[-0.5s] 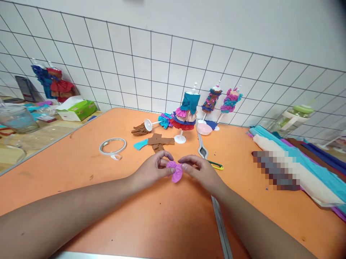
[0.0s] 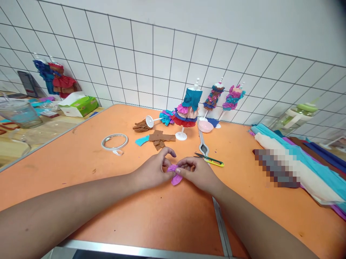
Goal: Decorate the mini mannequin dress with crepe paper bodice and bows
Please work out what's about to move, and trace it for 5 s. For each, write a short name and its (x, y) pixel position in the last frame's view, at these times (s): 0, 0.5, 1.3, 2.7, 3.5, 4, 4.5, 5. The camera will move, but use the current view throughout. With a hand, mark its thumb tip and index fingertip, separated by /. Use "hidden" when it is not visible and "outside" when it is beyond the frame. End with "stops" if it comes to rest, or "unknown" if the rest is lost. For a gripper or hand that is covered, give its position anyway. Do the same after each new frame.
purple crepe paper bow: (175, 174) (176, 165) (179, 174) (180, 161) (179, 159) stops
left hand: (177, 170)/(175, 159) (179, 167)/(176, 157) (175, 171)/(175, 170) (180, 164)/(176, 163) (180, 165)/(180, 163) (180, 158)/(180, 157) (174, 152)/(174, 156) (178, 162)/(176, 151)
right hand: (177, 169)/(177, 167) (180, 161)/(180, 164) (183, 169)/(185, 165) (186, 162)/(184, 164) (184, 159)/(185, 162) (182, 161)/(184, 165) (181, 159)/(180, 151) (178, 163)/(179, 160)

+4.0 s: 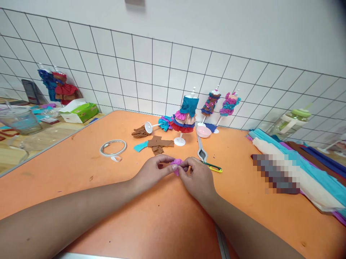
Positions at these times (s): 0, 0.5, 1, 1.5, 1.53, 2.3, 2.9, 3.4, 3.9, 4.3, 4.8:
purple crepe paper bow: (177, 166) (173, 166) (175, 166) (173, 181) (173, 180) (175, 168) (174, 171) (174, 173) (172, 176) (173, 170) (168, 164)
yellow thread snips: (212, 167) (212, 167) (212, 167) (212, 167) (212, 167) (212, 167) (212, 167) (212, 167) (212, 167) (212, 167) (197, 163)
left hand: (178, 164)/(178, 164) (172, 158)/(172, 162) (176, 168)/(174, 157) (177, 181)/(176, 159) (176, 181)/(176, 158) (179, 171)/(178, 173) (177, 174)/(173, 177) (176, 176)/(174, 179) (177, 178)/(176, 179) (177, 169)/(177, 172) (171, 163)/(173, 162)
right hand: (180, 167)/(182, 171) (179, 165)/(178, 157) (176, 170)/(177, 166) (175, 174)/(175, 175) (175, 174)/(175, 175) (183, 163)/(181, 163) (181, 165)/(181, 168) (182, 169)/(176, 161) (180, 172)/(177, 173) (181, 170)/(177, 170) (197, 164)/(195, 159)

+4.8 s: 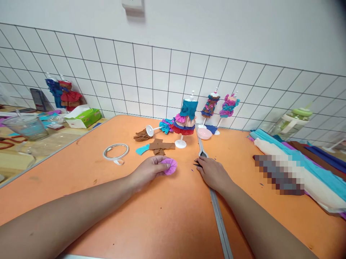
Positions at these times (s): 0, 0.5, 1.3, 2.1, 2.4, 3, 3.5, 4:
yellow thread snips: (199, 165) (198, 165) (184, 171) (182, 172) stops
right hand: (199, 166)/(196, 161) (194, 163)/(194, 158) (178, 171)/(179, 178) (177, 172)/(177, 180) (176, 172)/(178, 181) (177, 173)/(180, 181) stops

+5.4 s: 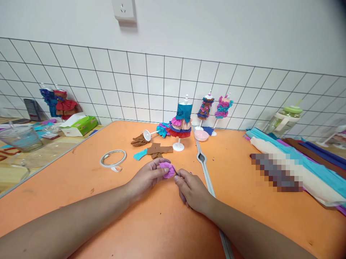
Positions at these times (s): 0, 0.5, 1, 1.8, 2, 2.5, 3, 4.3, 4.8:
yellow thread snips: (177, 174) (177, 174) (176, 174) (181, 168) (178, 173) (180, 171) (180, 170) (177, 174) (176, 173)
left hand: (171, 168)/(171, 164) (170, 168)/(172, 169) (170, 169)/(172, 169) (171, 174)/(171, 173) (173, 178)/(170, 178) (173, 172)/(173, 175) (170, 171)/(171, 174) (172, 179)/(171, 183) (173, 179)/(173, 181)
right hand: (175, 178)/(179, 186) (174, 178)/(177, 186) (176, 178)/(179, 186) (183, 168)/(180, 176) (183, 170)/(182, 183) (183, 169)/(185, 183) (182, 172)/(183, 184) (179, 175)/(182, 188) (178, 174)/(185, 187)

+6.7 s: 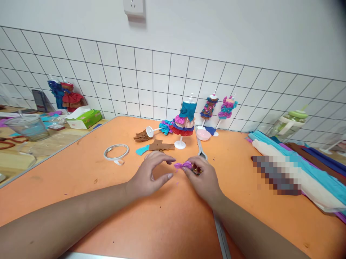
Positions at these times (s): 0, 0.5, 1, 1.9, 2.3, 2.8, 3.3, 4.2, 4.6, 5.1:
purple crepe paper bow: (184, 165) (183, 179) stops
yellow thread snips: (211, 176) (211, 176) (195, 168) (213, 175) stops
white tape roll: (116, 152) (121, 152) (142, 156) (165, 152) (169, 158) (175, 169) (171, 164) (167, 170) stops
left hand: (173, 173)/(175, 163) (124, 157)/(109, 155) (147, 160)/(140, 164) (168, 164)/(172, 152) (170, 175)/(177, 168) (177, 175)/(185, 170) (178, 174)/(178, 157) (178, 177)/(181, 171) (178, 180)/(180, 180) (181, 184)/(178, 184)
right hand: (185, 168)/(185, 169) (190, 182)/(184, 182) (197, 170)/(196, 170) (187, 179)/(184, 180) (188, 164)/(183, 169) (173, 177)/(177, 180) (178, 173)/(185, 180) (190, 167)/(183, 156) (182, 175)/(173, 169) (180, 178)/(177, 177)

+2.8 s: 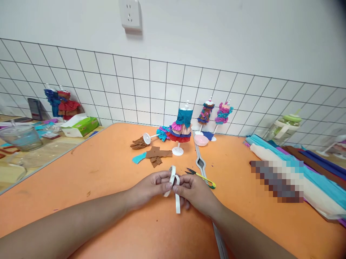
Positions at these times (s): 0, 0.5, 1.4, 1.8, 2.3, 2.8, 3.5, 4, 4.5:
white tape roll: (171, 180) (168, 174) (164, 180) (161, 180) (164, 182) (162, 173) (167, 178) (169, 179) (165, 176)
left hand: (175, 185)/(183, 179) (175, 184)/(176, 164) (176, 187)/(179, 180) (176, 191)/(178, 190) (179, 195)/(177, 194) (175, 183)/(175, 180) (178, 184)/(176, 185) (177, 184)/(171, 194) (172, 173)/(167, 183)
right hand: (170, 187)/(175, 189) (176, 183)/(183, 190) (188, 176)/(180, 164) (180, 184)/(171, 178) (178, 188)/(174, 186) (184, 181)/(182, 183) (177, 182)/(172, 182) (181, 179)/(178, 173) (197, 176)/(202, 175)

